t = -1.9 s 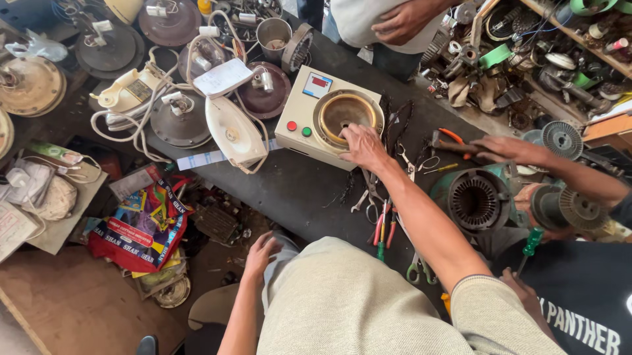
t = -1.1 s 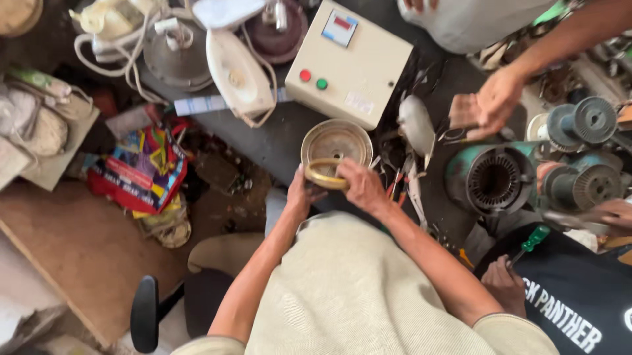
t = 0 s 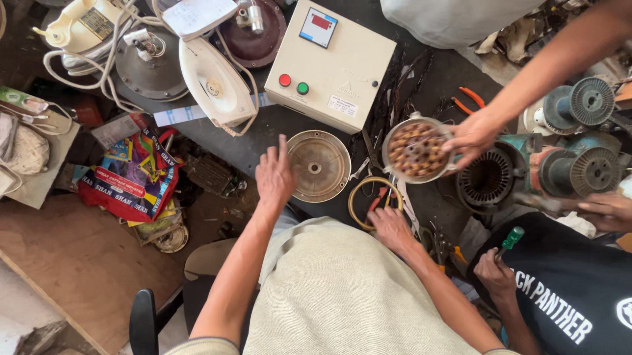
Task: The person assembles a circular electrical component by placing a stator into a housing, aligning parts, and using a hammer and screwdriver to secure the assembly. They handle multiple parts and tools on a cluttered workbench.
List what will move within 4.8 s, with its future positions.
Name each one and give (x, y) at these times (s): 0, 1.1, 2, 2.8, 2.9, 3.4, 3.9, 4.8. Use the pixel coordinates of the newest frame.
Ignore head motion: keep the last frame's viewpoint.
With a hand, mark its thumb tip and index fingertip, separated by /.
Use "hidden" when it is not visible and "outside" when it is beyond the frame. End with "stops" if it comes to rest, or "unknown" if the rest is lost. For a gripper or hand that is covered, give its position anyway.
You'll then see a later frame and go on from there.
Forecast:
cream fan motor cover: (315, 167) (314, 160) (314, 154) stops
left hand: (295, 170)/(280, 139) (333, 203)/(319, 157) (327, 183)/(319, 141) (330, 174)/(318, 137) (331, 174)/(318, 137) (335, 172)/(317, 138) stops
right hand: (378, 227)/(370, 212) (342, 166)/(353, 143) (335, 177)/(341, 152) (409, 198)/(410, 190) (406, 195)/(409, 188) (395, 210)/(392, 193) (393, 215)/(391, 205) (397, 225)/(404, 221)

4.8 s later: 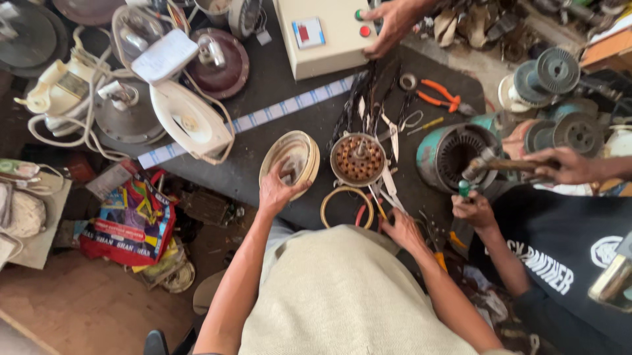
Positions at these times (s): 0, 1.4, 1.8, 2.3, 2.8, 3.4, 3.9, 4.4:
cream fan motor cover: (289, 166) (288, 165) (292, 166) (278, 166) (264, 162) (305, 183) (402, 131) (360, 145)
round dish with rusty brown interior: hidden hidden hidden (299, 167) (299, 167) (299, 167) (288, 172) (284, 176)
yellow-handled screwdriver: (380, 209) (329, 180) (323, 183) (337, 186) (377, 195) (377, 195) (377, 195) hidden
left hand: (310, 184)/(286, 156) (310, 187)/(286, 154) (311, 194)/(295, 160) (268, 164)/(270, 159) (231, 170)/(239, 160) (280, 195)/(284, 184) (277, 189)/(248, 172) (250, 181)/(239, 161)
right hand: (383, 222)/(390, 217) (349, 188)/(346, 183) (335, 194)/(330, 186) (352, 205)/(348, 192) (388, 217)/(389, 203) (339, 187)/(338, 172) (430, 158)/(435, 144) (389, 161)/(393, 149)

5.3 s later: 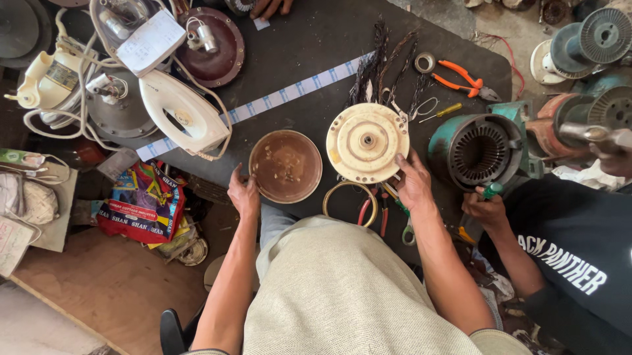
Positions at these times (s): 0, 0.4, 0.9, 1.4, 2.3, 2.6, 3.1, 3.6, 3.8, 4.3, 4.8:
cream fan motor cover: (367, 143) (370, 147) (367, 147) (366, 146) (361, 159) (348, 175) (338, 195) (335, 201) (331, 203) (319, 210) (321, 214)
copper-wound stator in grey housing: hidden hidden hidden (369, 145) (377, 167) (362, 186) (351, 211) (346, 217) (343, 219) (333, 222) (335, 226)
left hand: (252, 175)/(239, 164) (258, 170)/(235, 161) (343, 168)/(328, 134) (371, 144)/(368, 135) (333, 138)/(355, 143) (331, 159)/(344, 151) (317, 188)/(341, 157) (316, 196)/(325, 167) (311, 200)/(322, 167) (296, 194)/(335, 185) (299, 200)/(335, 184)
right hand: (400, 156)/(400, 143) (400, 158)/(402, 146) (395, 157)/(405, 142) (396, 157)/(398, 149) (366, 203)/(406, 127) (354, 221)/(391, 136) (361, 234)/(374, 150) (352, 242)/(368, 157) (344, 246)/(365, 162) (335, 239)/(355, 162) (333, 263)/(360, 170)

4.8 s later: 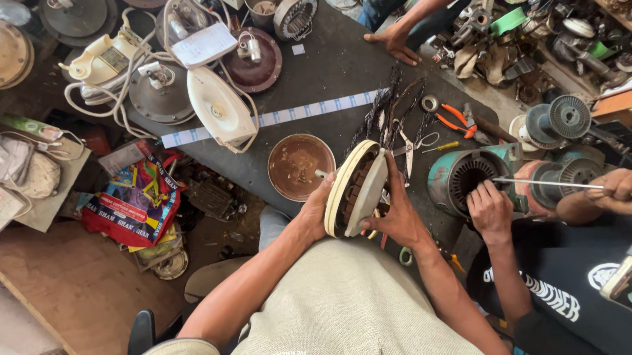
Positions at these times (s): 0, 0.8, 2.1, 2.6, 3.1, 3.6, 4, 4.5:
cream fan motor cover: (349, 188) (344, 174) (280, 177) (261, 196) (262, 191) (268, 189) (276, 188) (265, 193)
yellowish rotor ring: (357, 216) (357, 216) (357, 216) (357, 216) (357, 216) (370, 221) (394, 173) (381, 158)
copper-wound stator in grey housing: (364, 193) (361, 178) (385, 187) (389, 168) (380, 163) stops
left hand: (331, 173)/(360, 170) (328, 162)/(330, 151) (245, 175)/(271, 162) (229, 196)/(252, 179) (232, 190)/(253, 173) (238, 186)/(261, 170) (245, 183)/(269, 168) (235, 192)/(259, 175)
right hand: (358, 228)/(391, 151) (369, 195)/(376, 144) (412, 182)/(382, 164) (417, 166)/(395, 154) (389, 198)/(391, 192) (383, 205)/(385, 198) (417, 165)/(423, 152) (403, 152)/(409, 144)

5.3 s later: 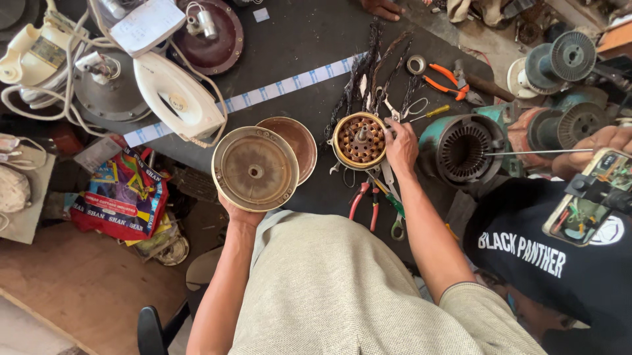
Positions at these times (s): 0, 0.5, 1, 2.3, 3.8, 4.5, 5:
cream fan motor cover: (255, 170) (264, 139) (271, 101) (276, 84) (269, 91) stops
yellowish rotor ring: (360, 140) (361, 133) (363, 128) (364, 134) (368, 150) (362, 171) (364, 176)
copper-wound stator in grey housing: (360, 141) (361, 133) (363, 128) (364, 134) (368, 149) (362, 169) (364, 176)
left hand: (222, 172)/(243, 154) (229, 137)/(252, 123) (236, 91)/(265, 86) (244, 86)/(256, 91) (354, 125)/(360, 116) (349, 139)/(359, 122) (337, 171)/(350, 133)
right hand: (385, 132)/(387, 121) (345, 165)/(374, 114) (347, 156)/(377, 112) (342, 161)/(372, 116) (406, 161)/(395, 151) (408, 177)/(399, 161) (418, 171)/(404, 153)

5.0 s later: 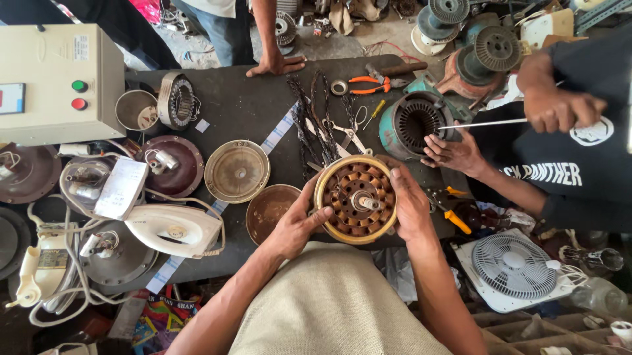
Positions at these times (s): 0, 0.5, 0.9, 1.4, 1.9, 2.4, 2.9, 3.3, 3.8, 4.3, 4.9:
yellowish rotor ring: (357, 200) (343, 228) (342, 238) (335, 279) (343, 267) (352, 227) (356, 234) (353, 234) (350, 231) stops
copper-wound stator in grey housing: (357, 200) (343, 228) (342, 238) (335, 279) (343, 267) (352, 228) (356, 234) (353, 235) (350, 232) stops
left hand: (333, 209)/(325, 171) (323, 234)/(323, 210) (327, 245)/(326, 232) (318, 287)/(314, 270) (329, 275)/(322, 255) (339, 239)/(333, 221) (339, 240)/(336, 223) (335, 238)/(324, 219) (326, 228)/(323, 213) (324, 227)/(325, 209) (320, 224)/(324, 208)
right hand: (398, 169)/(379, 161) (374, 214)/(369, 208) (368, 231)/(373, 205) (435, 187)/(416, 180) (404, 233)/(410, 223) (376, 249)/(382, 229) (369, 258)/(385, 229) (383, 239)/(382, 220) (372, 247)/(373, 218) (355, 259)/(363, 215) (354, 259)/(355, 217)

